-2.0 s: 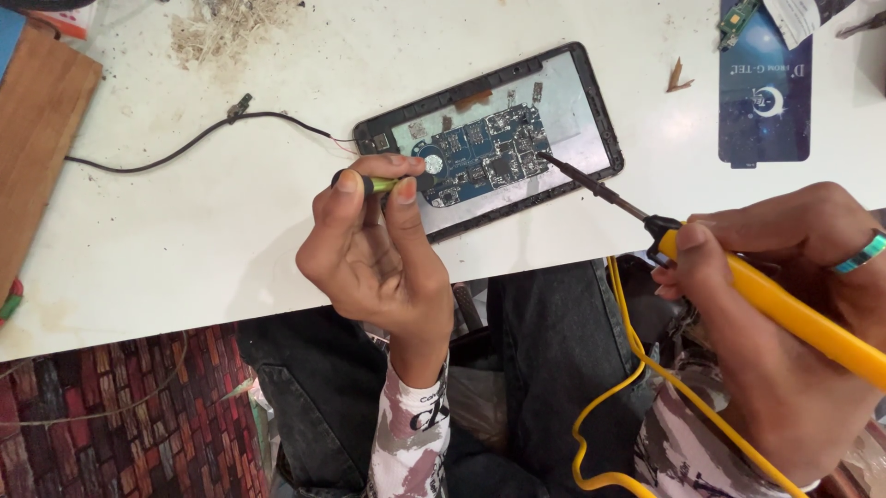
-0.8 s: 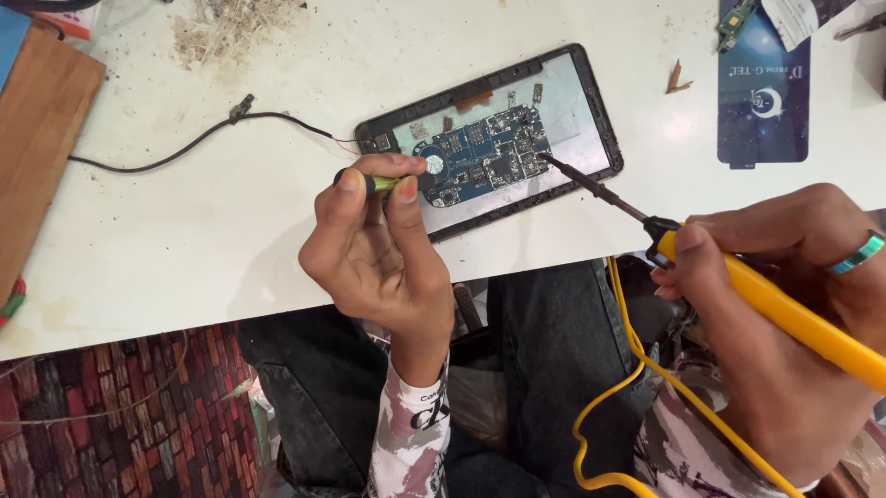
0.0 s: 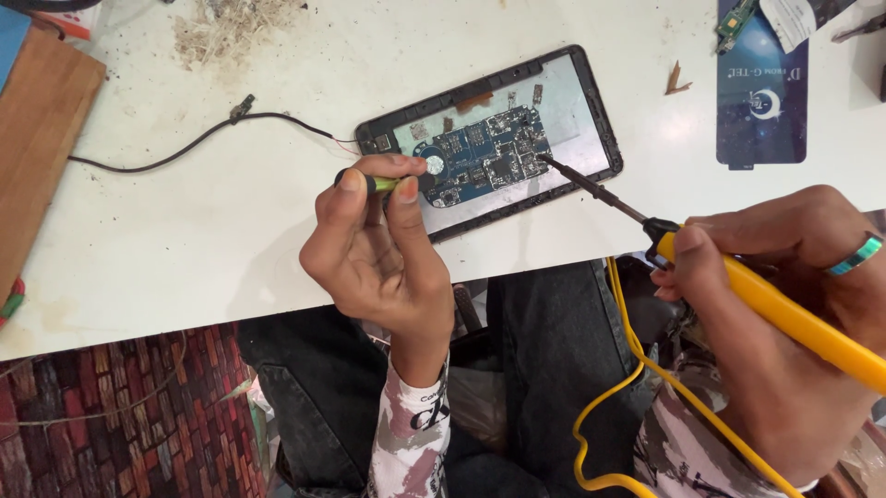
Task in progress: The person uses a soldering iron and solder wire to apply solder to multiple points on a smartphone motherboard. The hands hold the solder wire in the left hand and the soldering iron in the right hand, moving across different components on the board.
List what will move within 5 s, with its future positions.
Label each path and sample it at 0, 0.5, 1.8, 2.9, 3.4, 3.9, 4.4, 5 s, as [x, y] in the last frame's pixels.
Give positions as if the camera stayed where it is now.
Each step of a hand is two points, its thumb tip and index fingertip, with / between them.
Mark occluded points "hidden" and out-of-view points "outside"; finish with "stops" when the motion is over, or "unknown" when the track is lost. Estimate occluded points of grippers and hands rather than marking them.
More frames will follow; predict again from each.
yellow soldering iron: [739, 282] [731, 280] [727, 272] [723, 272] [713, 273] [719, 272] [713, 273] [720, 273]
right hand: [688, 224]/[708, 244] [681, 225]/[701, 242] [678, 215]/[698, 235] [676, 219]/[695, 236] [669, 219]/[689, 237] [674, 219]/[696, 234] stops

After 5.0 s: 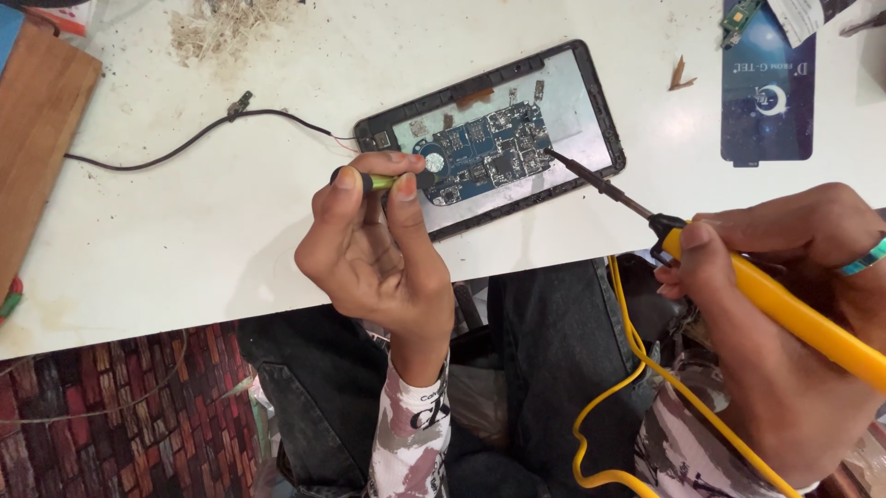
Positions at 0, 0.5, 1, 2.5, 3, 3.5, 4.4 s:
yellow soldering iron: [746, 278] [751, 279] [735, 278] [723, 280] [725, 283] [722, 285] [717, 278]
right hand: [698, 222]/[720, 239] [704, 223]/[729, 241] [689, 219]/[713, 238] [678, 221]/[700, 241] [680, 225]/[705, 241] [679, 227]/[706, 245] [670, 219]/[695, 239]

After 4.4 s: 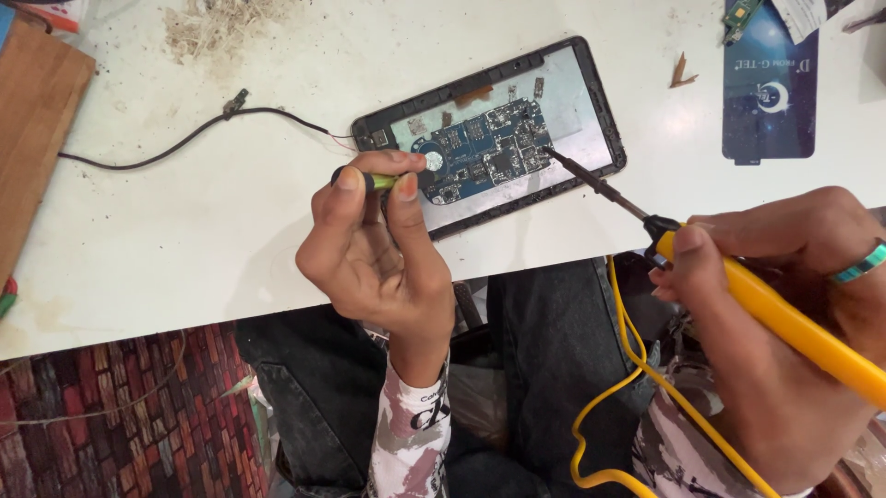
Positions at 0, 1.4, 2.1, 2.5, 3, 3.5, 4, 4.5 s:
yellow soldering iron: [738, 284] [733, 280] [728, 277] [720, 277] [713, 270] [802, 274] outside outside
small green and black screwdriver: [374, 181] [364, 177] [368, 178] [371, 180] [363, 174] [343, 155] [273, 147] [299, 152]
left hand: [404, 183]/[351, 182] [396, 180]/[336, 171] [400, 181]/[341, 173] [402, 182]/[344, 174] [395, 175]/[339, 173] [382, 160]/[310, 150] [332, 154]/[199, 128] [346, 160]/[242, 140]
right hand: [687, 221]/[714, 243] [682, 218]/[708, 240] [682, 220]/[707, 240] [677, 220]/[701, 240] [669, 210]/[693, 231] [729, 208]/[766, 227] outside [816, 225]/[846, 250]

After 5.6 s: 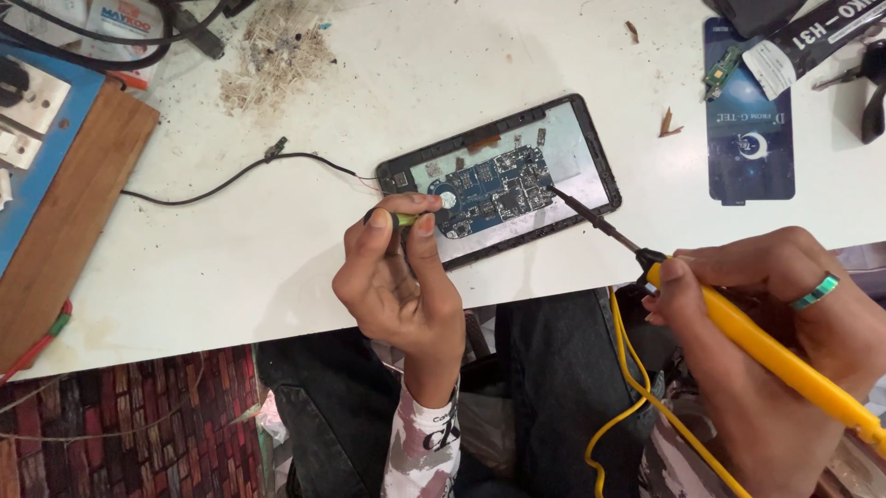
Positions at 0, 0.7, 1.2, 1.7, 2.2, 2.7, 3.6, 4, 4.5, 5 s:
yellow soldering iron: [717, 308] [711, 308] [705, 313] [714, 311] [712, 315] [703, 318] [692, 324] stops
small green and black screwdriver: [400, 220] [403, 222] [399, 226] [406, 223] [406, 226] [412, 233] [415, 239] [407, 239] [413, 240] [405, 240]
left hand: [422, 222]/[379, 216] [424, 224]/[382, 219] [421, 227]/[378, 222] [429, 224]/[386, 219] [430, 228]/[385, 223] [433, 233]/[391, 229] [438, 238]/[397, 237] [430, 239]/[388, 238] [436, 240]/[394, 236] [427, 240]/[385, 237]
right hand: [669, 262]/[687, 277] [667, 265]/[684, 283] [661, 269]/[678, 283] [669, 267]/[687, 281] [666, 272]/[685, 286] [661, 273]/[679, 287] [653, 282]/[670, 296] stops

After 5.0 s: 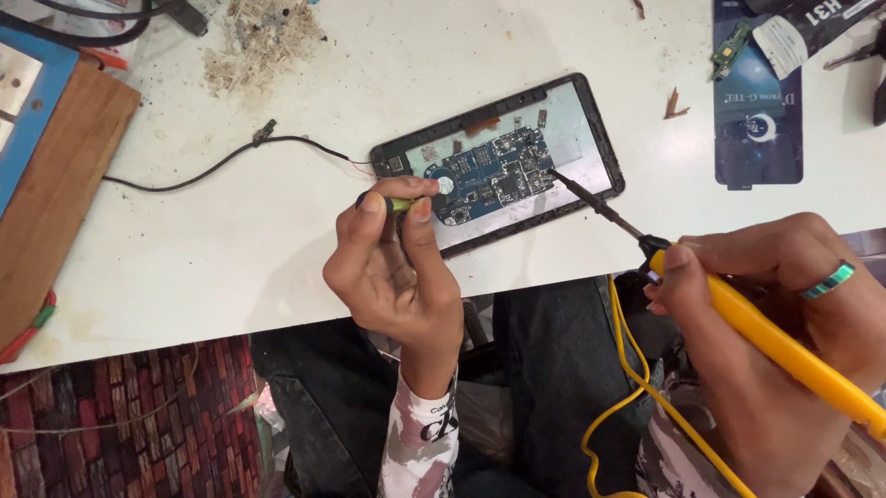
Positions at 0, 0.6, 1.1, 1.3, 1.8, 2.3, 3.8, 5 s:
yellow soldering iron: [723, 296] [728, 290] [712, 291] [713, 290] [719, 289] [719, 291] [776, 282] [773, 286]
small green and black screwdriver: [393, 205] [399, 199] [394, 202] [394, 200] [394, 201] [391, 199] [393, 181] [394, 182]
left hand: [419, 207]/[368, 199] [425, 201]/[376, 196] [421, 204]/[372, 196] [421, 203]/[371, 194] [420, 202]/[374, 197] [418, 202]/[372, 195] [421, 187]/[368, 174] [421, 186]/[369, 174]
right hand: [676, 248]/[697, 267] [681, 245]/[702, 259] [668, 245]/[688, 263] [668, 241]/[688, 260] [674, 241]/[695, 256] [672, 243]/[697, 258] [718, 226]/[742, 243] [712, 235]/[732, 243]

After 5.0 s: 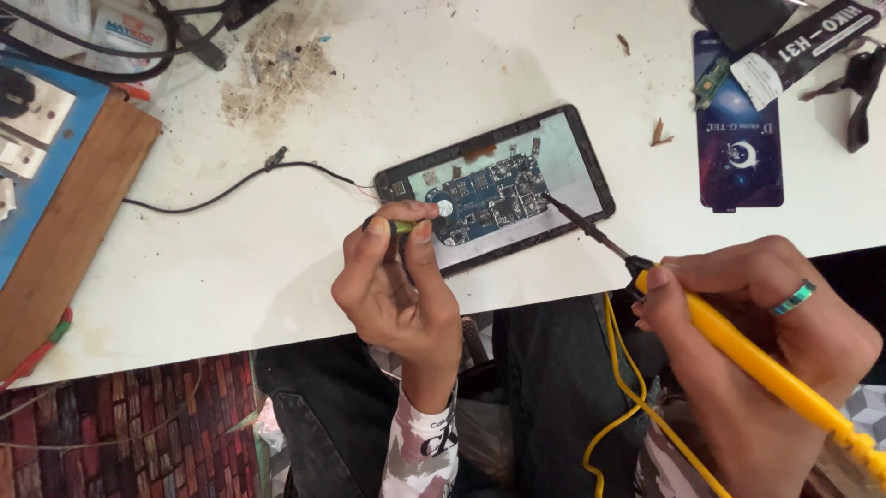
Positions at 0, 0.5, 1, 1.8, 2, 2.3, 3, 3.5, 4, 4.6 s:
yellow soldering iron: [702, 315] [724, 299] [719, 298] [703, 302] [703, 303] [702, 309] [702, 309] [709, 305] [710, 306] [696, 313]
small green and black screwdriver: [399, 227] [402, 209] [402, 211] [401, 220] [401, 219] [399, 225] [400, 227] [405, 225] [405, 226] [403, 234]
left hand: [421, 228]/[379, 223] [427, 211]/[380, 203] [425, 214]/[382, 206] [424, 221]/[379, 214] [425, 221]/[380, 214] [424, 227]/[380, 221] [423, 229]/[378, 223] [427, 227]/[384, 221] [428, 228]/[388, 222] [425, 233]/[386, 228]
right hand: [656, 273]/[671, 280] [674, 258]/[688, 262] [672, 255]/[686, 258] [660, 258]/[677, 271] [661, 261]/[674, 271] [657, 266]/[672, 277] [659, 267]/[673, 277] [668, 262]/[689, 275] [667, 262]/[688, 275] [656, 266]/[672, 282]

